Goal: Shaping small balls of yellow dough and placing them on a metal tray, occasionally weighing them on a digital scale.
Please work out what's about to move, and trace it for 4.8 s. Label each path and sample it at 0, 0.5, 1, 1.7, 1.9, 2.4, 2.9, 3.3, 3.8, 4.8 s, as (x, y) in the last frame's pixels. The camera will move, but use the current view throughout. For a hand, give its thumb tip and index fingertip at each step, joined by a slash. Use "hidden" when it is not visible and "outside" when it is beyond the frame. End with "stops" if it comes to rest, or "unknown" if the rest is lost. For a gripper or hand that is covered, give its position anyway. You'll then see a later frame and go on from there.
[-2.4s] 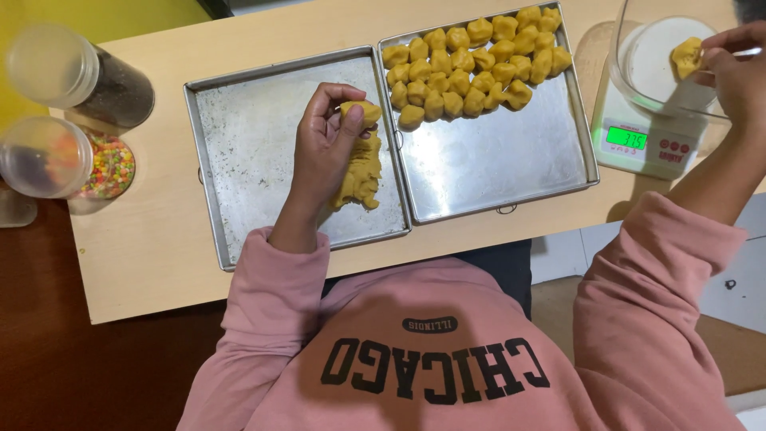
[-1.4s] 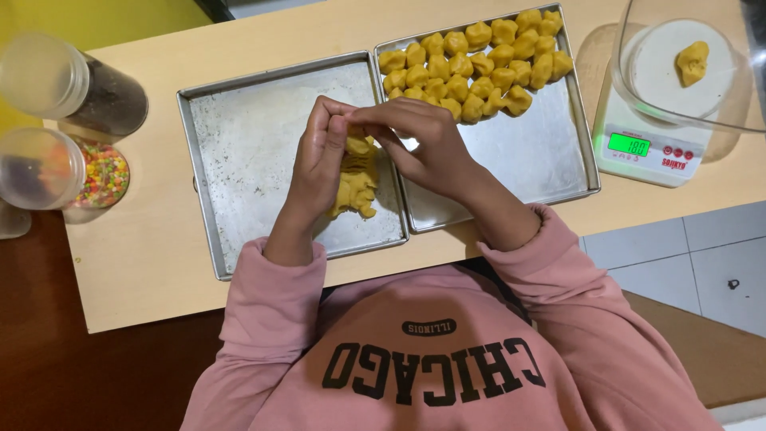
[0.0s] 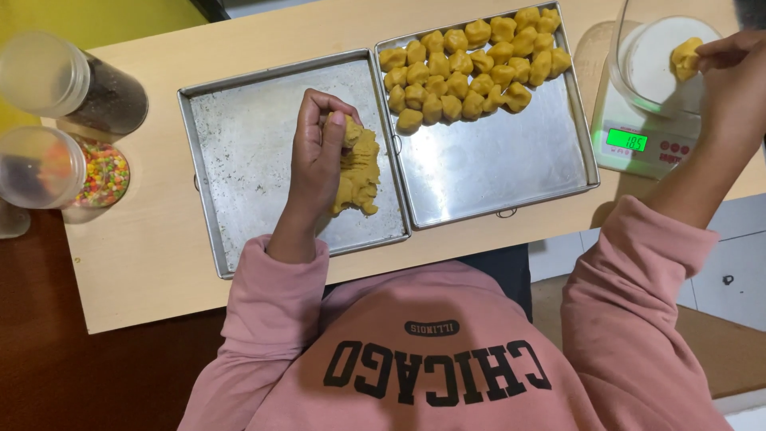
handful lump of yellow dough: (345, 129) (342, 132) (354, 136) stops
left hand: (340, 113)/(346, 115) (352, 116)/(356, 121) (362, 131)/(360, 108) (377, 145)/(365, 111) (381, 148)/(368, 113) (384, 147)/(373, 113) (371, 140)/(377, 116) (360, 126)/(367, 114) (360, 126)/(363, 122) (367, 129)/(375, 124)
right hand: (715, 63)/(701, 50) (459, 93)/(458, 92) (382, 144)/(374, 127) (682, 31)/(702, 16) (666, 73)/(721, 56) (686, 65)/(698, 57) (573, 45)/(581, 33) (373, 128)/(366, 120) (374, 132)/(367, 126) (685, 43)/(699, 33)

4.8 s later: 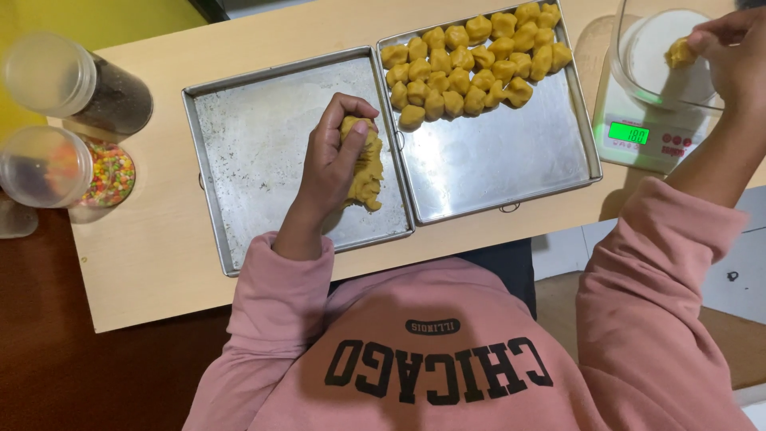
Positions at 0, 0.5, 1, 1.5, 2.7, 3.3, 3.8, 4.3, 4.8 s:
small yellow dough ball: (682, 53) (623, 41) (521, 20) (504, 22) (514, 30) hidden hidden hidden (689, 28)
left hand: (364, 122)/(373, 118) (362, 123)/(372, 120) (361, 118)/(370, 115) (359, 117)/(369, 114) (361, 118)/(371, 115) (361, 118)/(371, 115) (362, 120)/(372, 117) (364, 123)/(371, 117) (364, 139)/(355, 93)
right hand: (682, 37)/(696, 26) outside (522, 8)/outside (529, 11)/outside (518, 25)/(505, 19) outside/(572, 58) outside/(580, 36) unknown

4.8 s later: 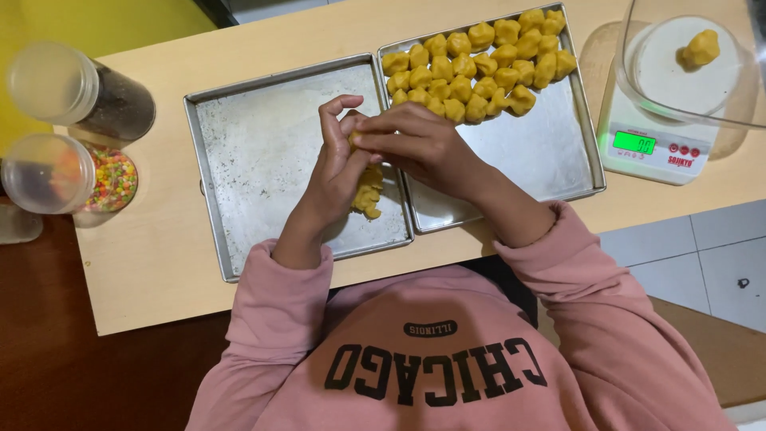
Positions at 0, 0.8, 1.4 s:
left hand: (366, 151)/(358, 106) (360, 144)/(360, 114) (372, 138)/(370, 133)
right hand: (372, 149)/(355, 141) (379, 141)/(364, 135) (381, 147)/(376, 140)

